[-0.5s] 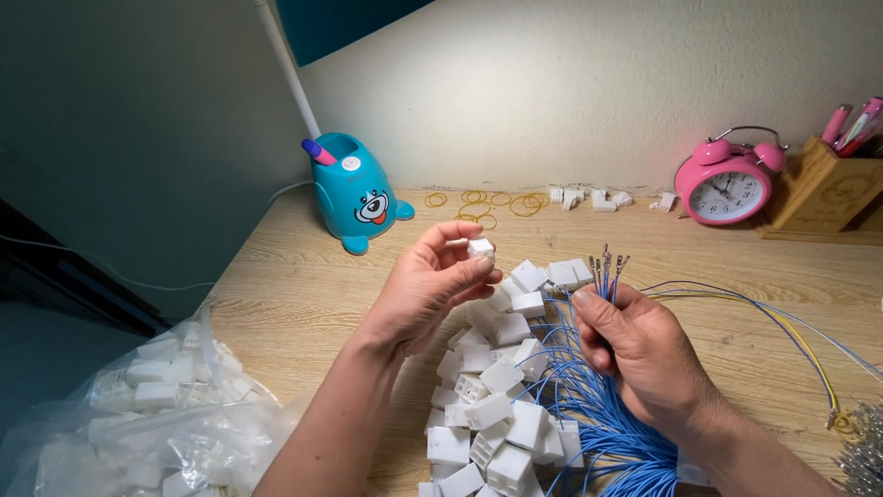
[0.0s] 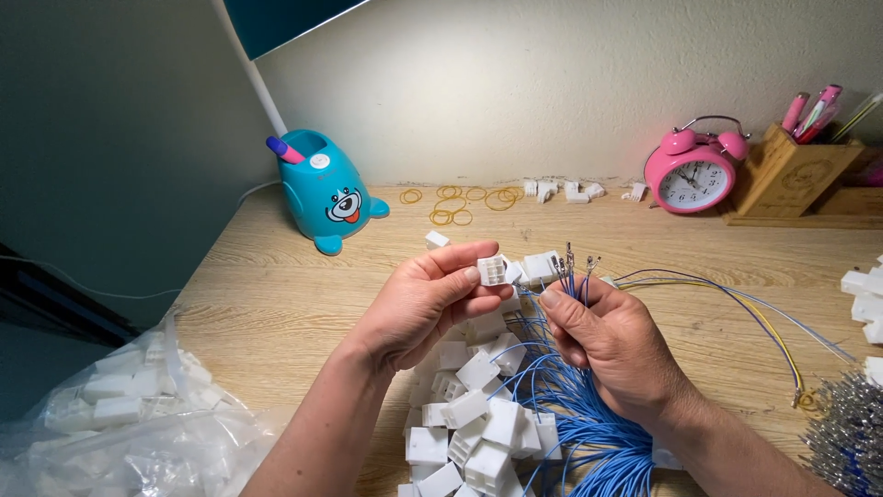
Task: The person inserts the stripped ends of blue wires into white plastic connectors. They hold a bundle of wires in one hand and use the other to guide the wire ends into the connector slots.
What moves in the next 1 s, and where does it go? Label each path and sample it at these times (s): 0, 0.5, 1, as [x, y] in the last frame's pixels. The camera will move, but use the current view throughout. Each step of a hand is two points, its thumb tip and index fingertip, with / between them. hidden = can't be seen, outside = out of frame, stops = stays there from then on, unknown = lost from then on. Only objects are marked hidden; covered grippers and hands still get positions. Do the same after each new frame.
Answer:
left hand: [478, 273]/[495, 250] [488, 289]/[496, 250] [482, 282]/[501, 258]

